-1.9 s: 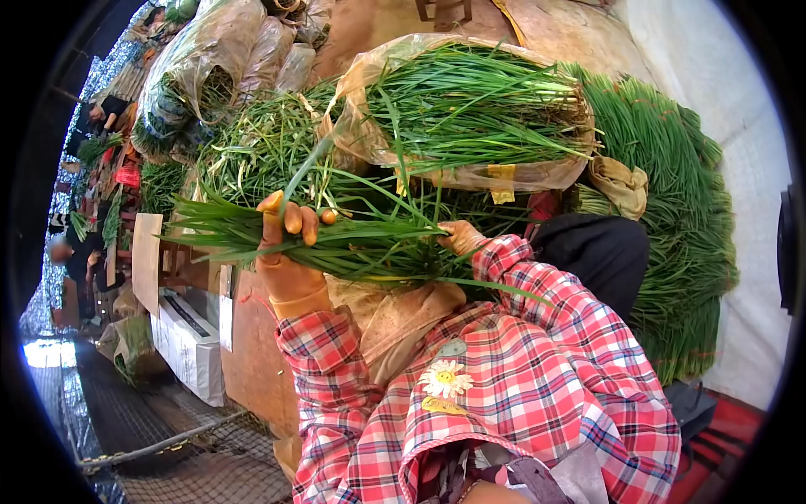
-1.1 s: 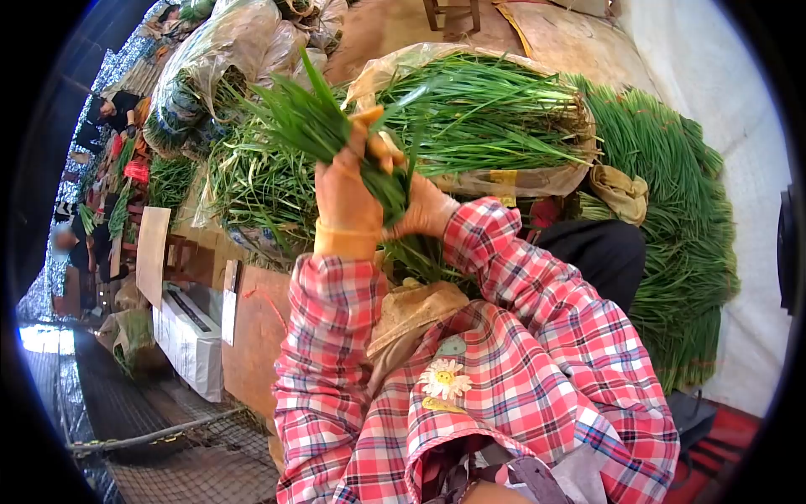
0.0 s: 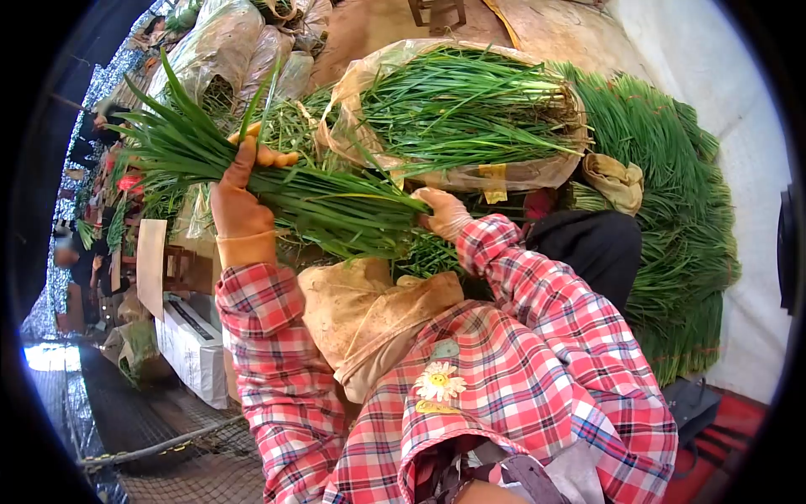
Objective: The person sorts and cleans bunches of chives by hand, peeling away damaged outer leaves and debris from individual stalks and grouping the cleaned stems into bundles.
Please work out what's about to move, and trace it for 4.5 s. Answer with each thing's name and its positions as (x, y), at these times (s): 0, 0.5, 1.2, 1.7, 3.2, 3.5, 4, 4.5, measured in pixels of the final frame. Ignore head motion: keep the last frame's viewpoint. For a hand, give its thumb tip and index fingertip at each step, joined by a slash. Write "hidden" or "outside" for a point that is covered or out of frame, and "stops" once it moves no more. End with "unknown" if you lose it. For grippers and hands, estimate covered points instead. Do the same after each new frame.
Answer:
bunch of green chives: (290, 192) (294, 193) (183, 192) (298, 273) (363, 264) (327, 284) (320, 302) (311, 326)
left hand: (247, 139)/(256, 130) (231, 149)/(239, 142) (92, 176)/(99, 159) (310, 278)/(304, 276) (408, 334)/(400, 303) (357, 341)/(352, 315) (335, 363)/(326, 329) (325, 393)/(318, 364)
right hand: (416, 217)/(410, 195) (445, 202)/(435, 196) (485, 260)/(491, 244) (395, 200)/(329, 208) (378, 239)/(359, 243) (431, 172)/(434, 168) (359, 232)/(357, 213) (474, 187)/(473, 177)

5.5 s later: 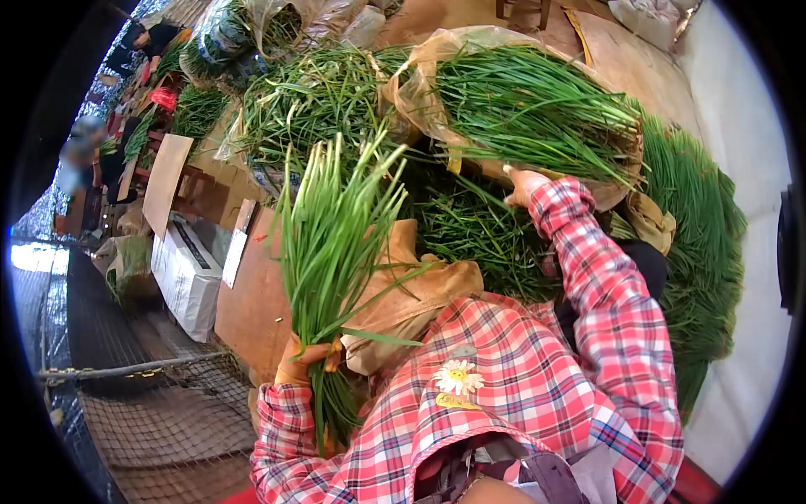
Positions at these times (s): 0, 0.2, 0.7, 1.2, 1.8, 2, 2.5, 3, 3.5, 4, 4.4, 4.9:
bunch of green chives: (325, 277) (339, 262) (352, 264) (354, 265) (366, 269) (366, 275) (354, 293) (371, 309) (367, 321) (369, 319) (372, 318) (379, 322)
left hand: (333, 349)/(336, 332) (346, 346)/(347, 318) (351, 348)/(347, 311) (348, 338)/(345, 298) (361, 332)/(360, 291) (359, 332)/(361, 292) (319, 346)/(322, 300) (319, 360)/(335, 310) (320, 367)/(334, 322) (330, 372)/(335, 321) (323, 362)/(340, 321) (327, 357)/(344, 335)
right hand: (494, 188)/(497, 165) (431, 214)/(430, 196) (471, 162)/(471, 134) (474, 138)/(466, 134) (428, 192)/(424, 179) (416, 228)/(406, 210) (492, 185)/(494, 179) (422, 255)/(417, 239) (526, 193)/(525, 173) (440, 199)/(447, 195) (442, 245)/(438, 216) (499, 204)/(487, 181)

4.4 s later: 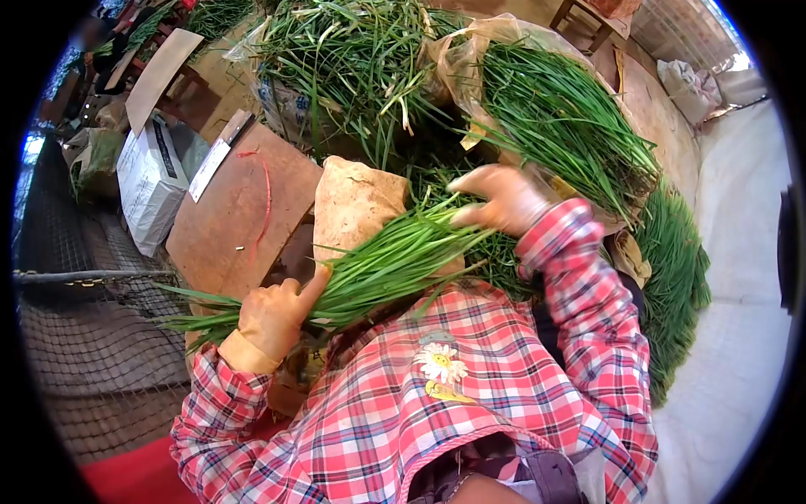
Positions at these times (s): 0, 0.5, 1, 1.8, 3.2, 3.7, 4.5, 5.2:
bunch of green chives: (363, 275) (369, 282) (352, 252) (353, 239) (343, 231) (340, 237) stops
left hand: (292, 313)/(327, 269) (298, 307)/(327, 287) (305, 314)/(306, 267) (317, 320)/(319, 282) (314, 313)/(329, 301) (315, 309)/(333, 292) (317, 313)/(330, 299) (313, 316)/(327, 301)
right hand: (458, 218)/(459, 187) (513, 196)/(506, 171) (461, 245)/(455, 246) (429, 201)/(431, 191) (446, 174)/(440, 160) (405, 191)/(397, 169) (414, 226)/(407, 216) (466, 182)/(465, 175)

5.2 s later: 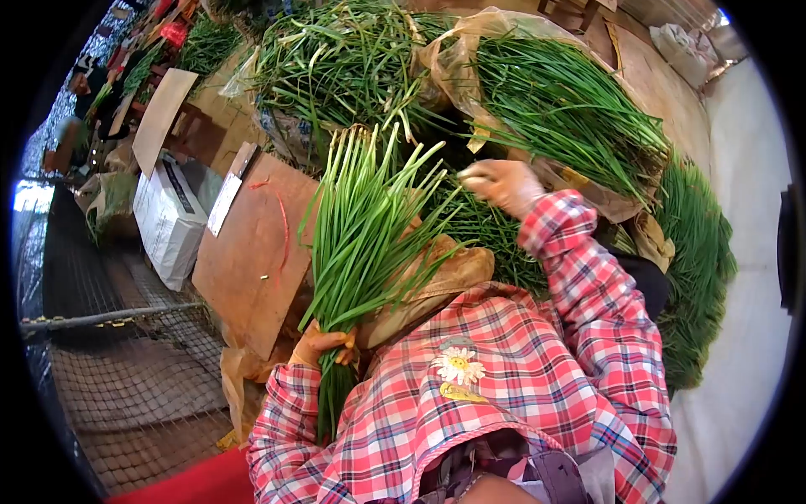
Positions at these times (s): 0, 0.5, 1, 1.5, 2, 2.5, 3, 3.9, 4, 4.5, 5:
bunch of green chives: (353, 258) (352, 258) (354, 259) (354, 259) (351, 269) (356, 270) (356, 265) (366, 264) (368, 264) (369, 266) (355, 267)
left hand: (339, 335)/(351, 319) (331, 330)/(348, 329) (343, 336)/(351, 333) (344, 343)/(352, 332) (350, 348)/(351, 334) (349, 348)/(352, 343) (353, 344)/(355, 328) (358, 340)/(356, 315) (358, 341)/(356, 315) (359, 344)/(355, 313) (352, 346)/(351, 325)
right hand: (471, 189)/(470, 181) (446, 165)/(444, 169) (451, 176)/(457, 172) (446, 201)/(447, 202) (454, 232)/(446, 221) (466, 178)/(465, 184) (437, 236)/(434, 227) (422, 216)/(419, 222) (426, 213)/(422, 219) (432, 218)/(427, 218) (533, 183)/(535, 167)

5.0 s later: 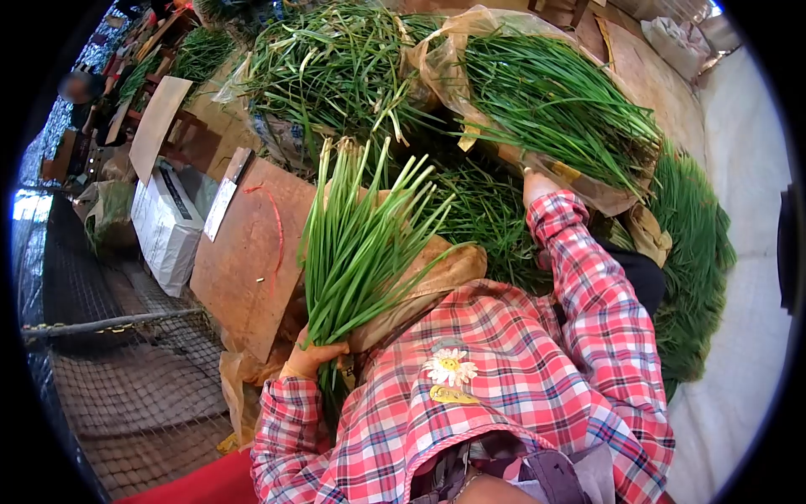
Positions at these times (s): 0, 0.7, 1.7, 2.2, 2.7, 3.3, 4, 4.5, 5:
bunch of green chives: (348, 267) (356, 267) (354, 229) (430, 209) (451, 217) (427, 212) (412, 230) (388, 228) (389, 229)
left hand: (346, 346)/(345, 325) (347, 347)/(342, 310) (353, 309)/(355, 281) (385, 256)/(399, 203) (372, 257)/(346, 189) (441, 271)/(438, 241) (418, 291)/(421, 258) (389, 298)/(388, 257) (388, 294)/(379, 255)
right hand: (525, 179)/(527, 163) (475, 148)/(482, 145) (449, 279)/(443, 265) (480, 173)/(436, 165) (472, 199)/(425, 172) (445, 196)/(429, 175) (449, 167)/(448, 154) (493, 131)/(495, 125) (449, 165)/(463, 139)

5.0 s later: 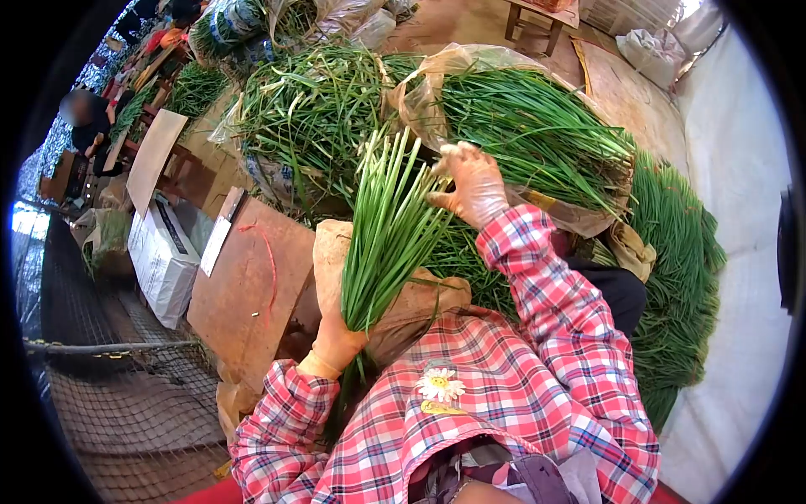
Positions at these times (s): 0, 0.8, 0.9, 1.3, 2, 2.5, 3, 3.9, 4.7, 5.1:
bunch of green chives: (374, 265) (376, 262) (379, 261) (377, 265) (371, 276) (358, 276) (336, 272) (359, 215) (520, 185) (458, 273)
left hand: (375, 324)/(365, 289) (377, 325)/(368, 286) (376, 323)/(367, 284) (376, 319)/(366, 284) (366, 330)/(356, 294) (344, 328)/(333, 295) (316, 339)/(301, 297) (313, 266)/(322, 210) (378, 211)/(373, 172) (410, 217)/(426, 182)
right hand: (427, 203)/(439, 178) (448, 246)/(443, 253) (453, 199)/(453, 204) (410, 225)/(416, 226) (470, 190)/(481, 199) (396, 219)/(401, 227) (506, 214)/(502, 192) (466, 255)/(435, 224) (516, 153)/(486, 153) (463, 275)/(439, 262)

